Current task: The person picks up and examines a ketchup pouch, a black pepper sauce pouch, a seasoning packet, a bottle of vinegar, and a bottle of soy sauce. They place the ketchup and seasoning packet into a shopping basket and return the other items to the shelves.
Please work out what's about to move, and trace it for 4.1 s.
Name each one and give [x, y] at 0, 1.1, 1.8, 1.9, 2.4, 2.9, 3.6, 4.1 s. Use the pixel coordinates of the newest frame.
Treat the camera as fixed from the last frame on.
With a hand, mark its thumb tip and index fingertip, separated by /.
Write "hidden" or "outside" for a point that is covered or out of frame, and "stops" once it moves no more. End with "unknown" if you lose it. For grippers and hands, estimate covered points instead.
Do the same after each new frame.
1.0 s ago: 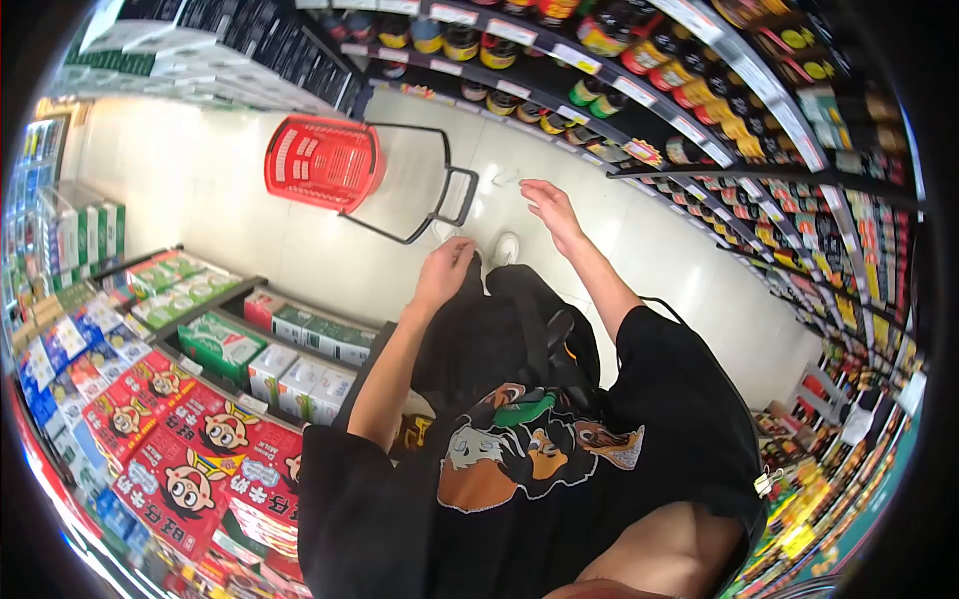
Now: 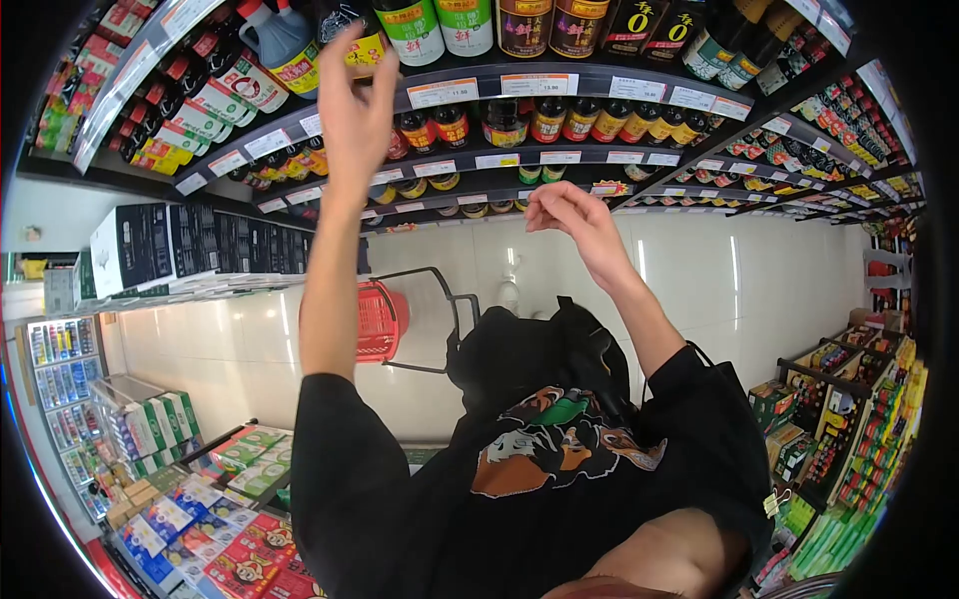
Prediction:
soy sauce bottle with green and white label: [408, 24] [390, 26] [474, 186] [482, 197] [511, 218] [507, 228] [521, 228] [486, 233]
left hand: [395, 61]/[362, 29] [396, 8]/outside [470, 115]/[465, 138] [472, 121]/[462, 144] [448, 183]/[532, 191] [450, 191]/[527, 202] [505, 199]/[518, 191] [421, 199]/[515, 181]
right hand: [549, 194]/[533, 200] [522, 204]/[509, 208] [475, 255]/[482, 204] [489, 254]/[482, 227] [534, 254]/[493, 262] [525, 271]/[490, 271] [521, 280]/[506, 254] [499, 309]/[483, 272]

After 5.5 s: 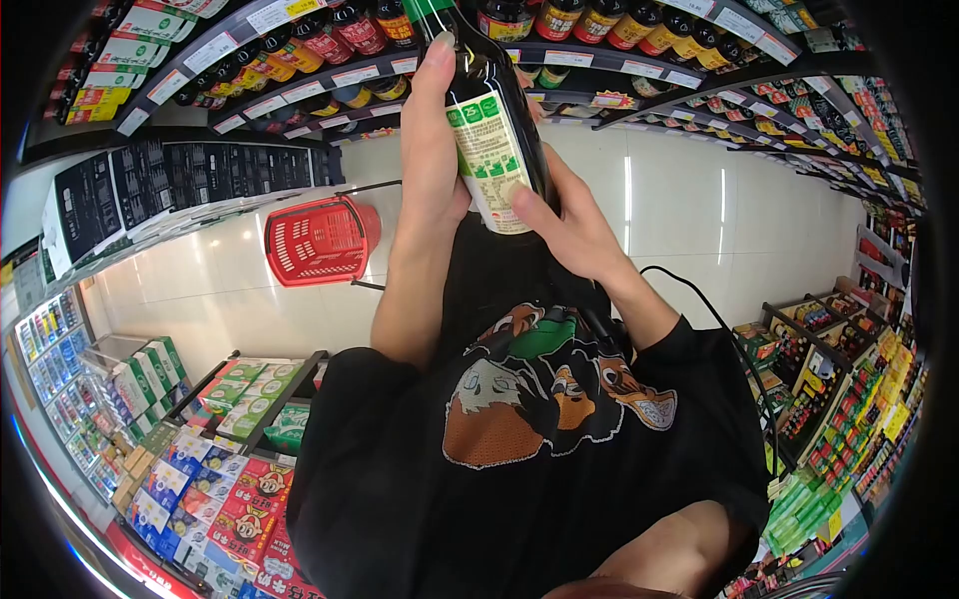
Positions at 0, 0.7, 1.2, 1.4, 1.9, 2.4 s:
soy sauce bottle with green and white label: [490, 123] [510, 117] [504, 135] [501, 125] [523, 117] [541, 139]
left hand: [417, 52]/[513, 77] [422, 48]/[534, 63] [401, 58]/[496, 43] [426, 47]/[507, 45] [484, 45]/[510, 57] [512, 47]/[542, 56]
right hand: [505, 195]/[499, 154] [543, 181]/[503, 159] [592, 150]/[485, 191] [581, 152]/[492, 187] [520, 185]/[526, 134] [609, 179]/[510, 193]

